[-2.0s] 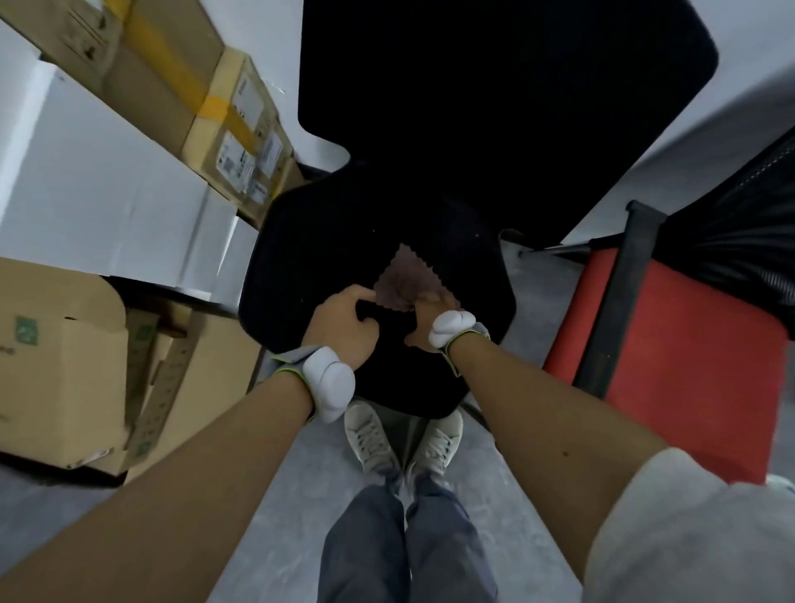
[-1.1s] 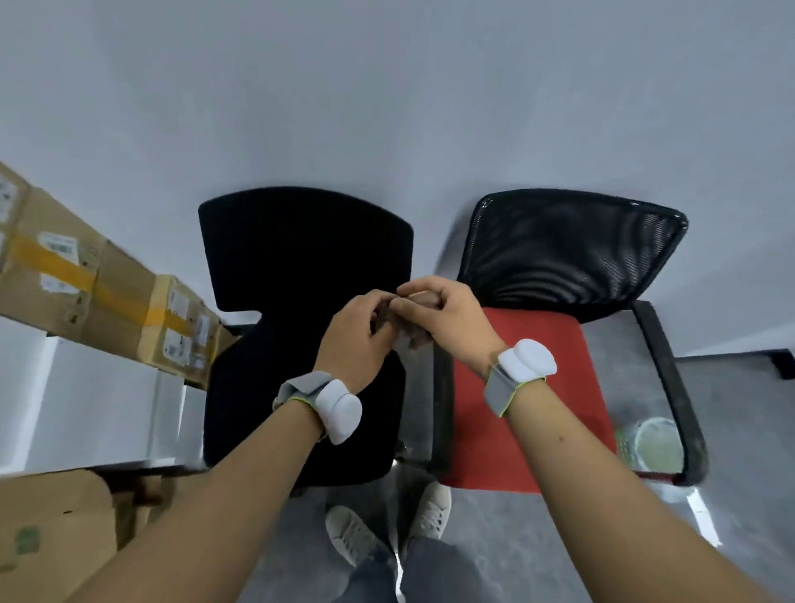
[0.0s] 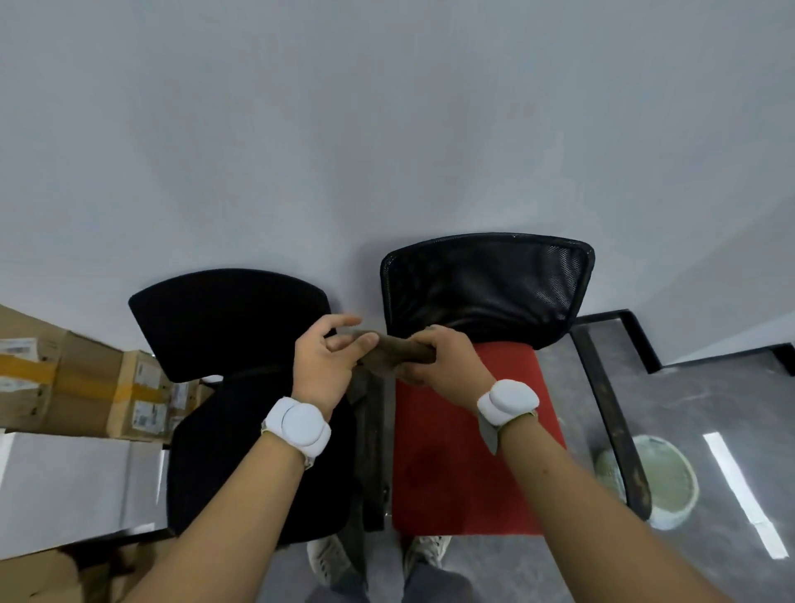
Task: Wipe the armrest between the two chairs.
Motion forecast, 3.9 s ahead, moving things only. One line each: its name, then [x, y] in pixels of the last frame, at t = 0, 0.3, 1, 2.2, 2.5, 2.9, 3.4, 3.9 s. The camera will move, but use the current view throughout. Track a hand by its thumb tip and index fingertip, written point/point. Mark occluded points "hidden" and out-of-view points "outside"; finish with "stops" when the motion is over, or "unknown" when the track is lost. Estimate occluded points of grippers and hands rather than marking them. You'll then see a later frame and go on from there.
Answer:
small brown cloth: [390, 352] [430, 345] [398, 338] [376, 334] [361, 338] [375, 337] [382, 342] [380, 345]
left hand: [373, 337]/[361, 318] [362, 331]/[368, 335] [350, 296]/[353, 291] [331, 310]/[336, 305] [331, 311]/[338, 308] [333, 309]/[341, 310] stops
right hand: [396, 368]/[397, 349] [417, 336]/[413, 330] [394, 342]/[396, 337] [381, 346]/[384, 332] [365, 354]/[362, 340] [381, 350]/[380, 336] [382, 352]/[388, 347] [384, 356]/[386, 345]

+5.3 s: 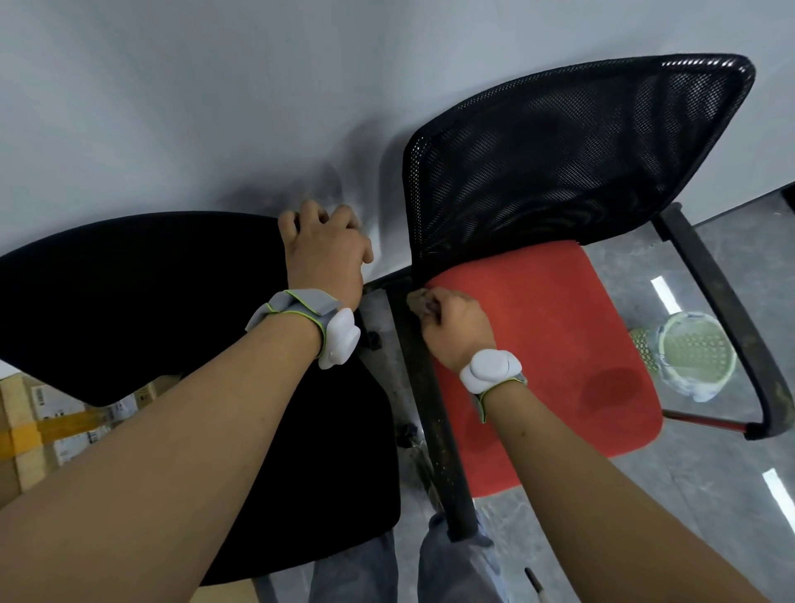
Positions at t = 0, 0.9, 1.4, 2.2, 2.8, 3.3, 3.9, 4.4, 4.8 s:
small brown cloth: [421, 302] [415, 310] [411, 327] [420, 383] [429, 357] [428, 355] [421, 389] [423, 399] [428, 397]
left hand: [342, 264]/[360, 261] [337, 268]/[349, 263] [380, 295]/[397, 283] [390, 367]/[393, 361] [397, 375]/[398, 369] [394, 376]/[397, 375] [397, 387]/[398, 381] [405, 394]/[408, 405] [405, 416]/[408, 426]
right hand: [432, 313]/[427, 304] [430, 333]/[419, 302] [427, 340]/[410, 324] [444, 388]/[416, 381] [457, 360]/[429, 361] [457, 362]/[431, 358] [444, 396]/[420, 390] [442, 411]/[422, 407] [456, 408]/[420, 392]

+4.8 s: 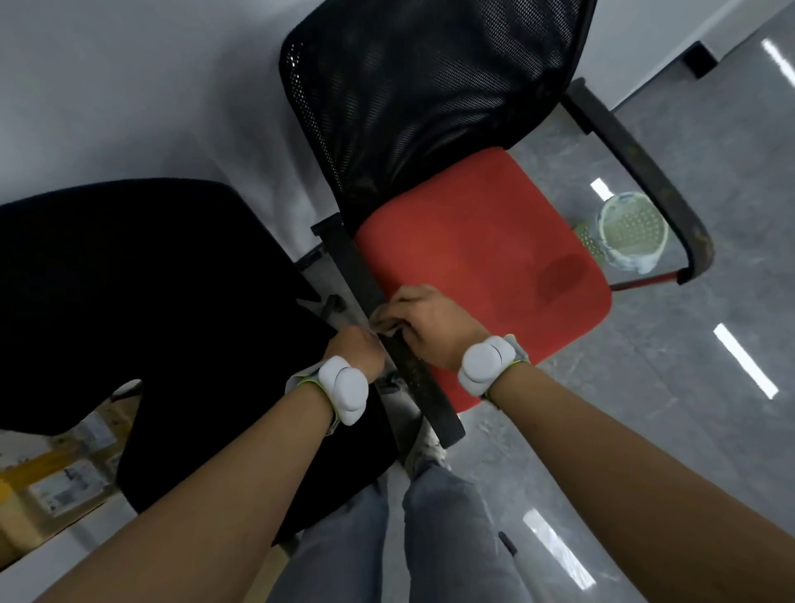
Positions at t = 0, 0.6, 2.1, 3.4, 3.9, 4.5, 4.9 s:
small brown cloth: [385, 323] [399, 366] [424, 393] [481, 467] [477, 450] [437, 405] [410, 394]
left hand: [370, 349]/[375, 357] [387, 385]/[395, 393] [410, 421]/[418, 427] [419, 428]/[429, 416] [417, 435]/[434, 418] [418, 396]/[424, 400] [404, 356]/[403, 372]
right hand: [414, 325]/[377, 321] [423, 369]/[394, 370] [445, 397]/[415, 392] [476, 479]/[473, 472] [482, 450]/[478, 449] [444, 423]/[443, 406] [429, 399]/[411, 381]

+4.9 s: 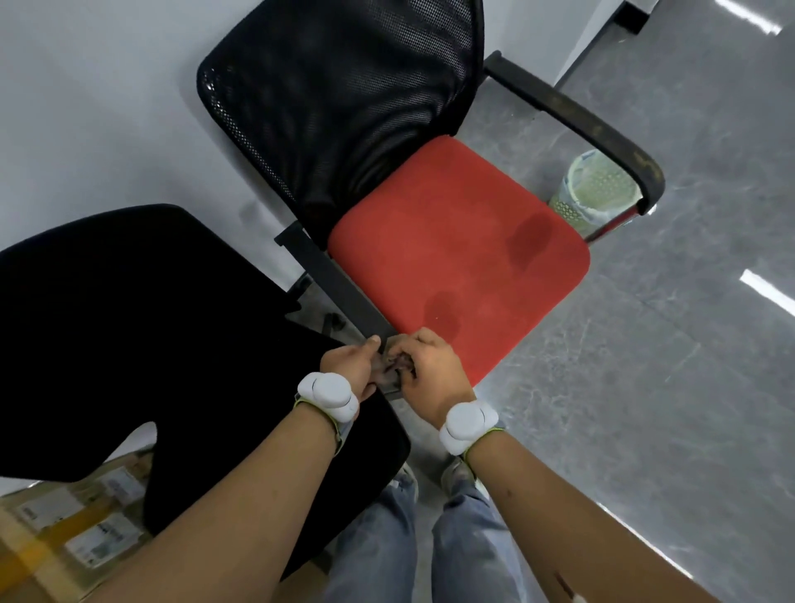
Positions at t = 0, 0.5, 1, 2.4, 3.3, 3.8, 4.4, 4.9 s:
small brown cloth: [390, 368] [366, 338] [332, 300] [304, 266] [408, 360] [436, 395] [464, 434] [453, 401]
left hand: [379, 335]/[382, 351] [343, 310]/[347, 318] [314, 288]/[319, 291] [322, 301]/[337, 298] [390, 335]/[407, 350] [404, 355]/[415, 371] [378, 373]/[402, 383] [377, 381]/[377, 365]
right hand: [405, 366]/[388, 355] [387, 338]/[362, 330] [352, 299]/[331, 293] [326, 266]/[308, 262] [422, 365]/[403, 360] [453, 404]/[443, 403] [463, 441]/[466, 427] [449, 413]/[453, 401]

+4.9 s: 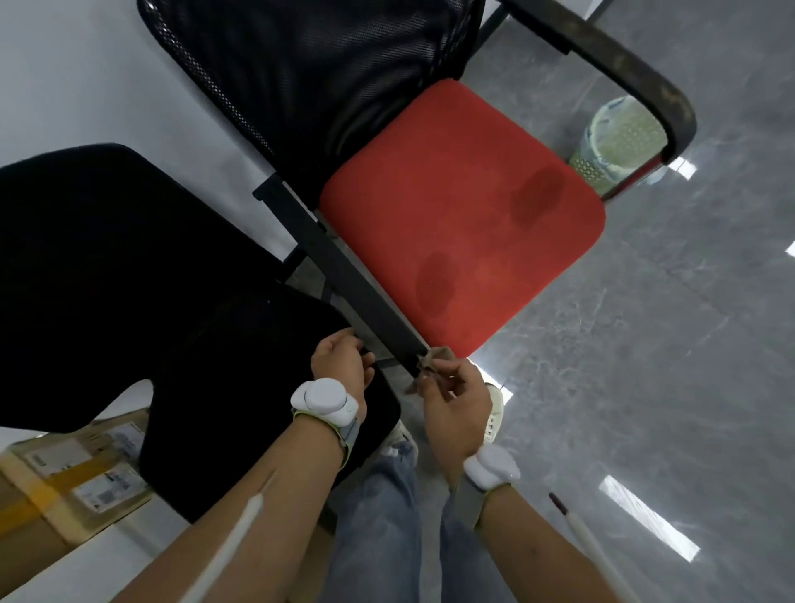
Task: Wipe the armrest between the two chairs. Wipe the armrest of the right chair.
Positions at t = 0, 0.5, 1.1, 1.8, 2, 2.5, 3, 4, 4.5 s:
small brown cloth: [431, 367] [348, 315] [311, 264] [265, 201] [262, 193] [304, 201] outside outside outside
left hand: [353, 344]/[355, 328] [326, 294]/[343, 307] [298, 255]/[307, 261] [274, 234]/[276, 232] [276, 240]/[274, 234] [271, 200]/[288, 205] outside outside outside
right hand: [427, 379]/[430, 366] [368, 309]/[354, 302] [324, 256]/[317, 250] [272, 197]/[266, 194] [269, 189]/[262, 188] [313, 228]/[313, 233] outside outside outside

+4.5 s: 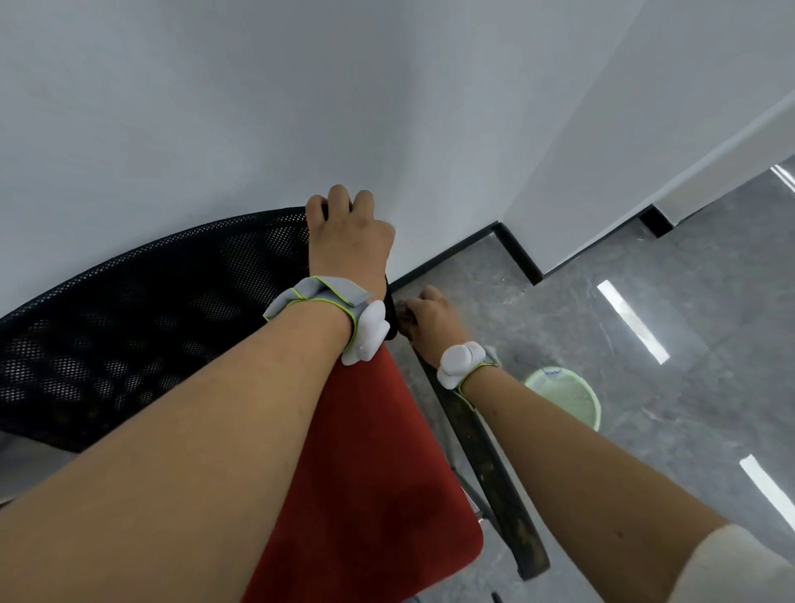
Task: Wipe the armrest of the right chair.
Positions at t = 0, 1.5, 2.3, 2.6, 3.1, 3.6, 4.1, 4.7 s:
small brown cloth: [405, 316] [425, 315] [407, 328] [441, 381] [427, 359] [446, 375] [483, 438] [484, 465]
left hand: [362, 280]/[367, 261] [357, 280]/[367, 262] [362, 281]/[368, 261] [363, 275]/[370, 259] [359, 281]/[366, 262] [360, 282]/[369, 266] [401, 333]/[423, 325] [431, 452]/[458, 422]
right hand: [414, 326]/[409, 322] [443, 310]/[430, 307] [422, 348]/[406, 347] [464, 395]/[457, 403] [447, 371]/[420, 359] [466, 382]/[442, 353] [502, 440]/[478, 432] [507, 467]/[484, 459]

